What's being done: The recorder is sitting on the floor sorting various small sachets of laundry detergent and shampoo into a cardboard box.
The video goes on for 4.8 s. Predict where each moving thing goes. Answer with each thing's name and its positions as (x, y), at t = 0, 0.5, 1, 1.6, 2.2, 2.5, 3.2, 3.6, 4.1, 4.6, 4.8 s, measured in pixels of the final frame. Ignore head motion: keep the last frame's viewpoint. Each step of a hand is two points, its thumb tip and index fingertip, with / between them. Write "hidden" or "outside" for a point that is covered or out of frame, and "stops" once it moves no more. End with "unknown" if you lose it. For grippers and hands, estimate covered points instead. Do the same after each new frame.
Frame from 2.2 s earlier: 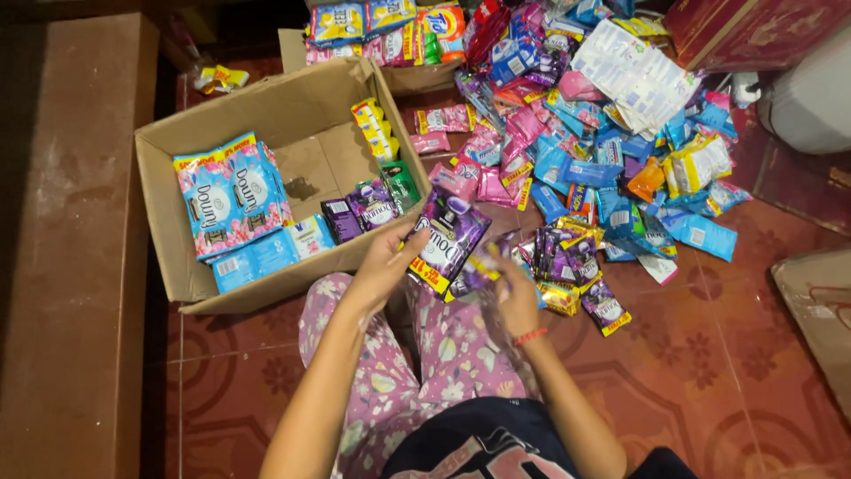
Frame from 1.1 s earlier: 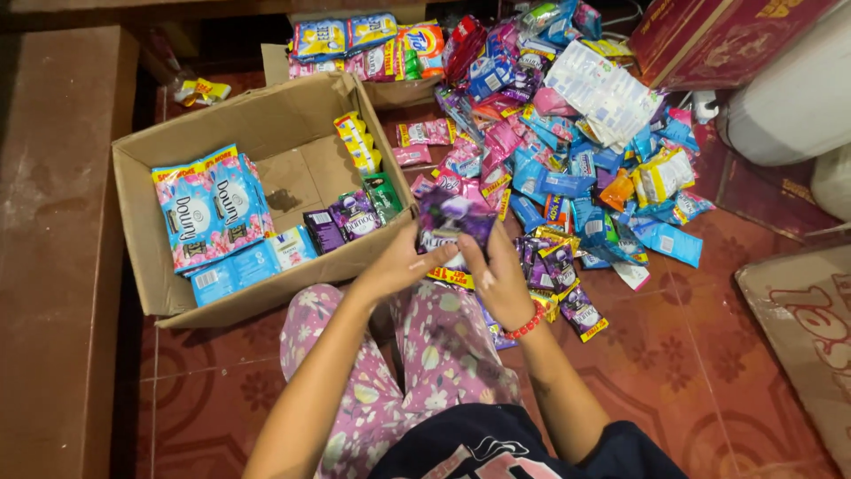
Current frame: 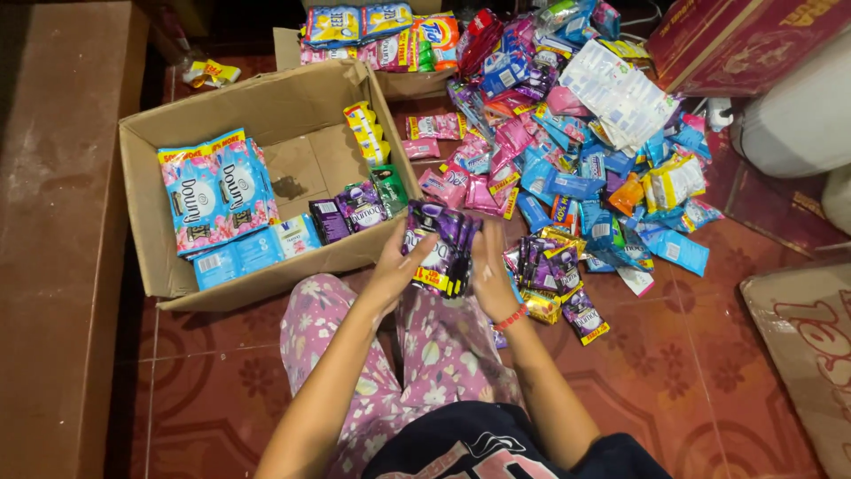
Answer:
bunch of purple Downy sachets: (440, 247) (422, 242) (357, 206) (338, 220) (347, 225) (347, 219) (350, 220) (353, 207) (349, 216) (316, 198) (317, 199)
left hand: (431, 236)/(424, 213) (414, 232)/(420, 229) (359, 200)/(352, 193) (339, 220)/(311, 221) (348, 223)/(305, 199) (350, 219)/(330, 198) (358, 227)/(346, 201) (349, 212)/(338, 189) (361, 213)/(342, 197) (297, 193)/(299, 180) (302, 189)/(304, 177)
right hand: (477, 240)/(476, 216) (462, 258)/(451, 246) (398, 192)/(392, 181) (375, 217)/(363, 192) (379, 219)/(371, 187) (382, 225)/(369, 194) (376, 209)/(365, 185) (375, 212)/(379, 209) (370, 216)/(376, 212) (363, 177)/(357, 200) (351, 163)/(321, 197)

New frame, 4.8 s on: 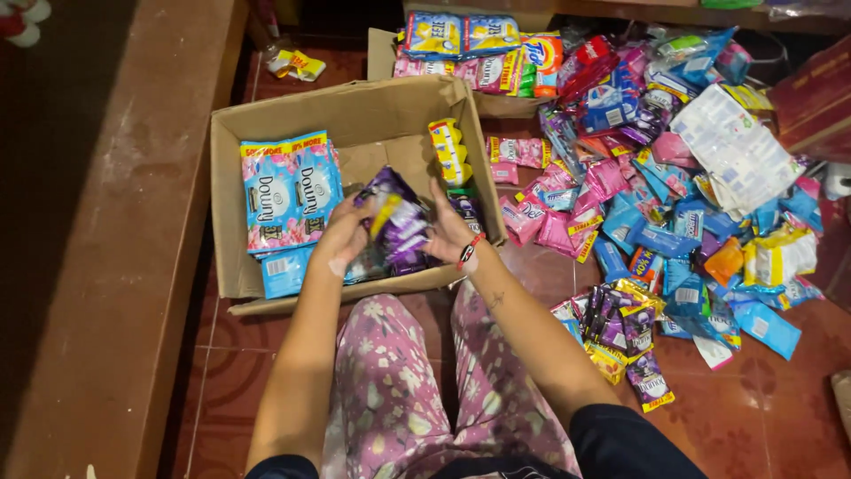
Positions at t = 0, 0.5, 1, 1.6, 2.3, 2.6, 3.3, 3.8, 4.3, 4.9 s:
bunch of purple Downy sachets: (396, 220) (423, 239) (436, 231) (440, 218) (453, 232) stops
bunch of purple Downy sachets: (620, 321) (620, 321) (620, 321) (620, 321) (621, 321) (617, 318) (612, 292) (585, 264) (606, 321) (626, 319)
strip of gold sachets: (606, 362) (606, 362) (606, 362) (606, 362) (603, 362) (592, 354) (676, 327) (641, 328) stops
left hand: (374, 199)/(377, 187) (419, 222)/(410, 207) (429, 243)/(417, 206) (428, 243)/(422, 204) (583, 308)/(604, 289) (577, 314)/(596, 300) (610, 308)/(596, 291) (588, 277)/(596, 263) (605, 327)/(593, 295) (604, 353)/(599, 324)
right hand: (432, 181)/(393, 210) (435, 234)/(439, 215) (458, 244)/(447, 199) (471, 228)/(465, 209) (620, 354)/(660, 326) (613, 351)/(658, 333) (636, 307)/(657, 278) (581, 311)/(596, 278) (670, 290)/(651, 266) (690, 304)/(656, 274)

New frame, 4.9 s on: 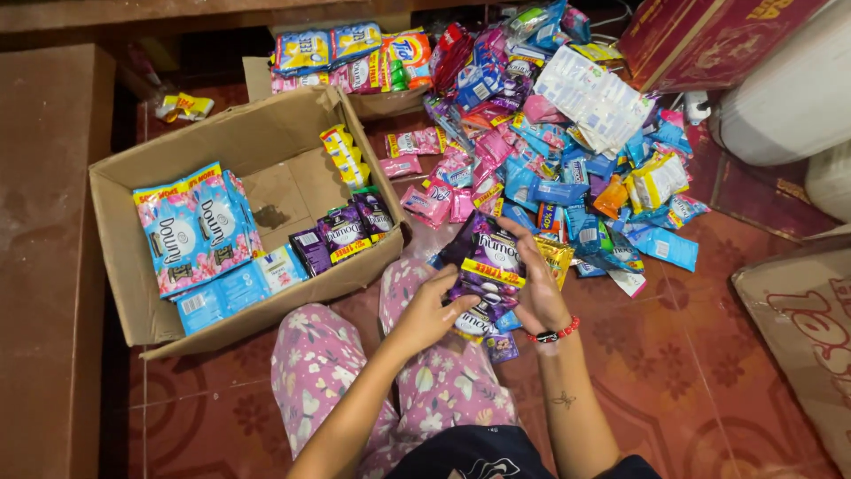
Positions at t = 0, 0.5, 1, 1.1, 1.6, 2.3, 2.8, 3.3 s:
bunch of purple Downy sachets: (487, 267) (469, 268) (435, 241) (434, 245) (437, 256) (405, 202) (387, 218) (313, 237)
left hand: (476, 301)/(470, 278) (460, 264)/(462, 252) (416, 226)/(420, 217) (415, 227)/(417, 218) (423, 239)/(420, 233) (408, 207)/(407, 198) (374, 217)/(379, 213) (313, 235)/(306, 229)
right hand: (523, 241)/(499, 223) (502, 287)/(504, 270) (457, 304)/(456, 288) (465, 308)/(464, 291) (483, 258)/(479, 250) (454, 202)/(442, 205) (455, 279)/(464, 259) (344, 247)/(352, 207)

